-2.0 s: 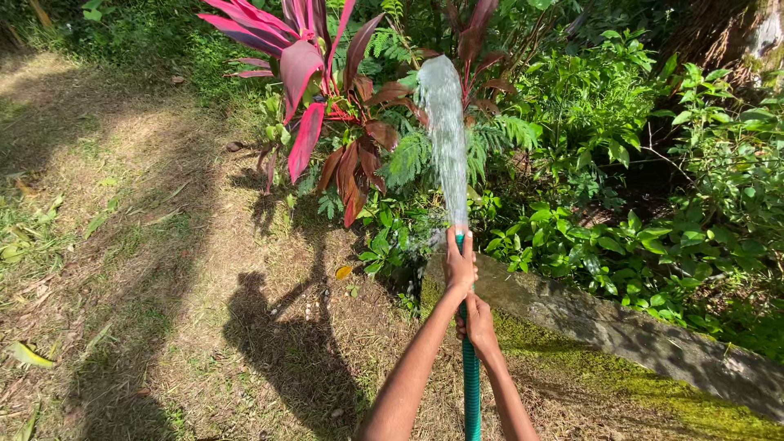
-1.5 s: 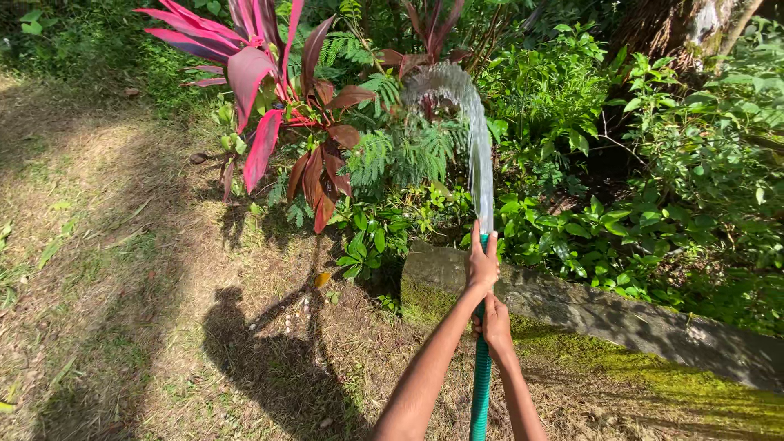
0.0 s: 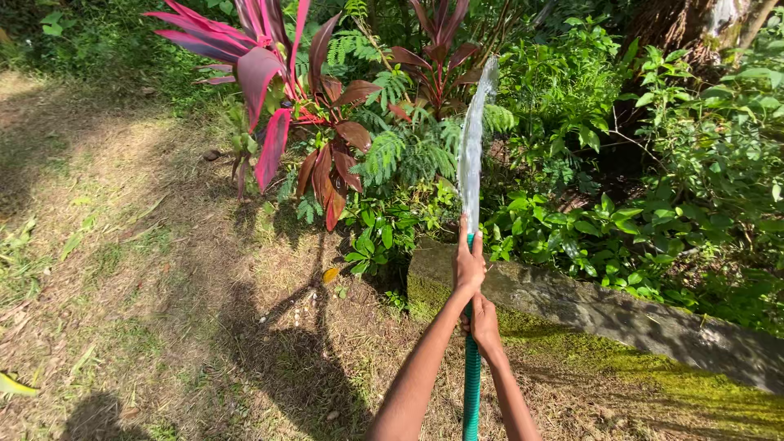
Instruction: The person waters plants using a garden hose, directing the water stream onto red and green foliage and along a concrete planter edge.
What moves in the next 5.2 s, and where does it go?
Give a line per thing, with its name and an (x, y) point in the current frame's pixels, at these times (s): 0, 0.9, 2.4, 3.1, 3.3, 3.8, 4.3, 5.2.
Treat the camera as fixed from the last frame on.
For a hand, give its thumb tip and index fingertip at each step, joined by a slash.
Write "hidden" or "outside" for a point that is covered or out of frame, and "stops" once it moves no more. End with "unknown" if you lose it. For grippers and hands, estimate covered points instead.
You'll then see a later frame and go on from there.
green garden hose: (473, 364) (465, 363) (453, 373) (486, 350) (496, 343) (504, 356) (480, 374) (474, 411)
left hand: (478, 234)/(460, 216) (470, 233)/(453, 214) (430, 239)/(407, 225) (494, 222)/(475, 206) (513, 219)/(494, 201) (539, 238)/(524, 218) (509, 257)/(494, 240) (522, 303)/(509, 282)
right hand: (476, 292)/(465, 306) (469, 290)/(461, 308) (442, 297)/(435, 317) (493, 278)/(485, 300) (510, 275)/(500, 296) (530, 292)/(514, 311) (501, 313)/(485, 332) (507, 355)/(486, 367)

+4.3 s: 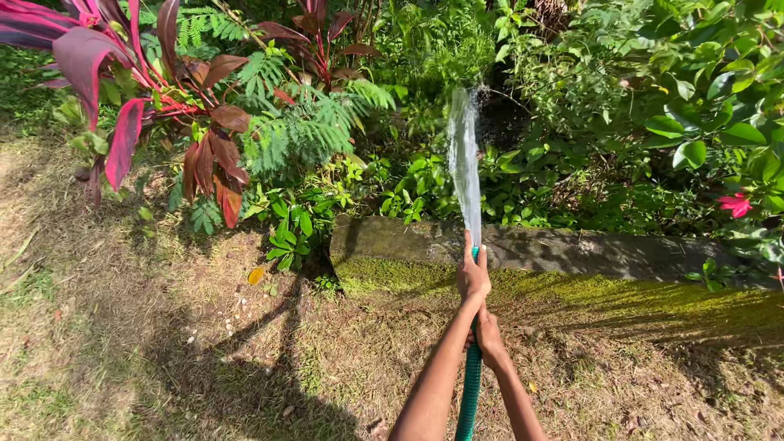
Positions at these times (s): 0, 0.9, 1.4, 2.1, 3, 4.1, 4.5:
green garden hose: (473, 367) (473, 405) (463, 388) (516, 396) (497, 389) stops
left hand: (481, 246)/(463, 231) (500, 288)/(484, 270) (472, 266)/(457, 254) (546, 280)/(531, 266) (531, 272)/(515, 254) stops
right hand: (482, 302)/(470, 325) (495, 342)/(477, 359) (475, 320)/(461, 341) (538, 333)/(515, 341) (522, 325)/(499, 336) stops

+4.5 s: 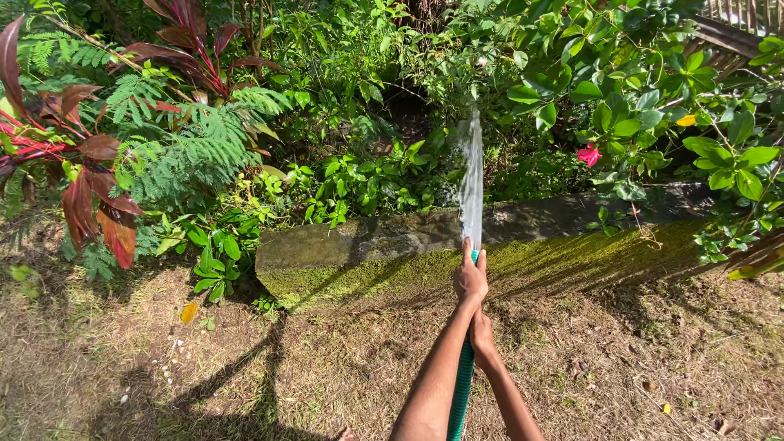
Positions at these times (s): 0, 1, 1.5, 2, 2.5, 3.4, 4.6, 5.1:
green garden hose: (466, 370) (459, 370) (457, 369) (452, 376) (456, 373) (455, 370) (447, 376) (445, 373)
left hand: (480, 251)/(465, 239) (472, 250)/(456, 236) (472, 249)/(454, 235) (465, 251)/(448, 238) (470, 253)/(454, 239) (469, 252)/(452, 238) (458, 246)/(441, 233) (455, 242)/(437, 230)
right hand: (480, 304)/(462, 323) (473, 302)/(455, 321) (470, 300)/(454, 317) (463, 306)/(448, 318) (468, 309)/(454, 322) (468, 304)/(454, 321) (458, 299)/(445, 317) (455, 297)/(443, 312)

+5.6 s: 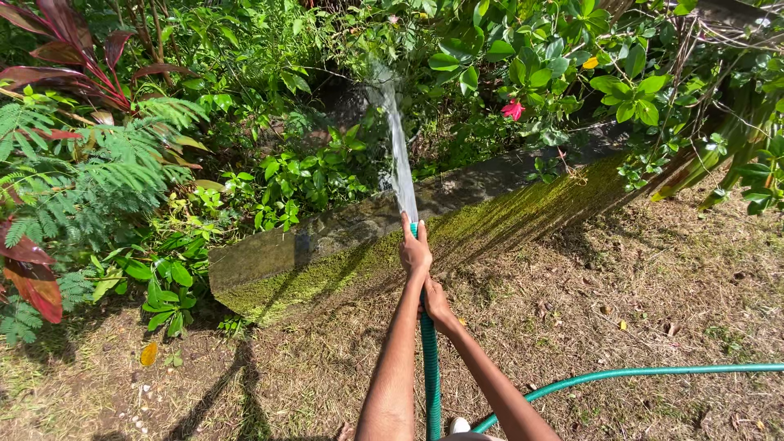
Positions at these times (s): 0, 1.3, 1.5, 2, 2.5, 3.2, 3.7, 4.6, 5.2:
green garden hose: (430, 349) (433, 350) (445, 353) (493, 355) (493, 368) (411, 364) (396, 355) (476, 354) (478, 352)
left hand: (419, 223)/(402, 214) (424, 222)/(407, 212) (440, 223)/(421, 212) (501, 224)/(481, 211) (520, 237)/(502, 221) (392, 228)/(371, 218) (363, 221)/(339, 212) (491, 216)/(469, 201) (501, 211)/(482, 195)
right hand: (428, 276)/(418, 292) (433, 274)/(424, 294) (446, 276)/(436, 294) (502, 279)/(489, 295) (511, 291)/(494, 303) (400, 280)/(394, 302) (381, 276)/(376, 297) (487, 273)/(474, 288) (491, 267)/(477, 279)

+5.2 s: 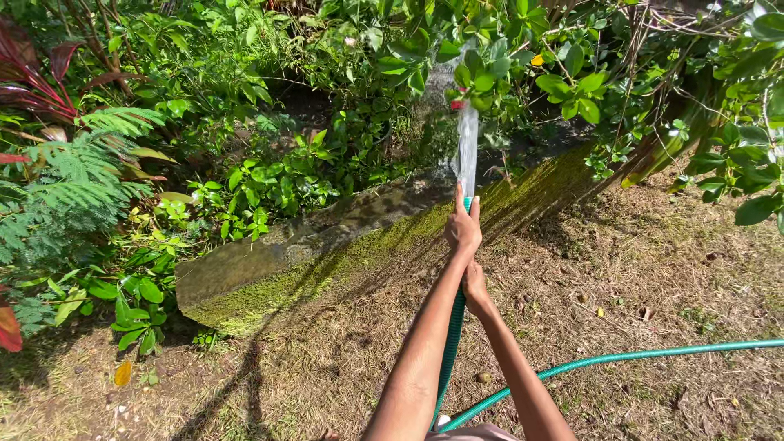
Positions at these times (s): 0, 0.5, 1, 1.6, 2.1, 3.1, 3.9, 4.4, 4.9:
green garden hose: (453, 333) (453, 319) (425, 337) (461, 350) (448, 346) (390, 309) (391, 329) (338, 387) (408, 344)
left hand: (473, 198)/(455, 184) (458, 200)/(438, 185) (410, 213)/(388, 203) (446, 217)/(425, 204) (433, 217)/(411, 204) (368, 174)/(347, 162) (356, 201)/(338, 179) (365, 194)/(339, 181) (381, 202)/(359, 188)
right hand: (465, 253)/(452, 265) (460, 254)/(444, 263) (424, 263)/(409, 278) (459, 272)/(442, 282) (445, 272)/(433, 280) (383, 228)/(372, 246) (382, 245)/(373, 263) (383, 259)/(376, 266) (404, 257)/(389, 273)

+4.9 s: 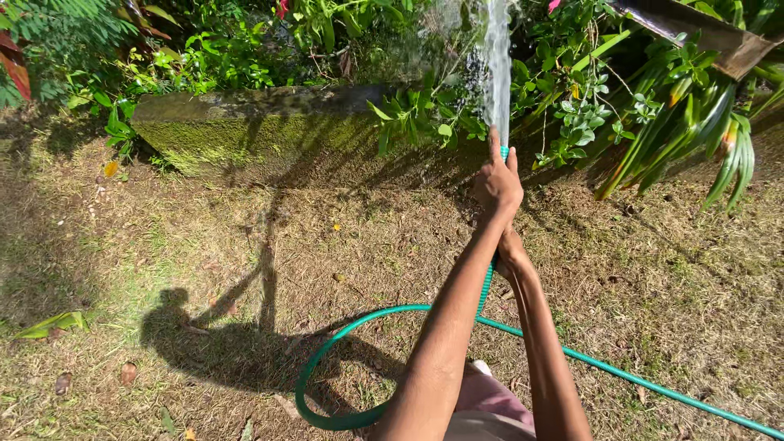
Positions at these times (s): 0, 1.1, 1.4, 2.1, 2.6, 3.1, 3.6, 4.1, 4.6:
green garden hose: (484, 294) (360, 355) (353, 382) outside (383, 400) (408, 407) (385, 400) (546, 296) (554, 260)
left hand: (509, 152)/(490, 131) (491, 149)/(469, 125) (503, 181)/(483, 156) (607, 256)/(591, 222) (606, 231)/(590, 202) (607, 202)/(590, 175) (597, 179)/(582, 152) (606, 185)/(576, 162) (620, 146)/(621, 169)
right hand: (508, 214)/(483, 225) (472, 219)/(459, 225) (483, 242)/(470, 245) (540, 308)/(531, 307) (561, 304)/(548, 306) (585, 269)/(565, 277) (585, 245)/(560, 258) (597, 229)/(563, 243) (617, 192)/(583, 215)

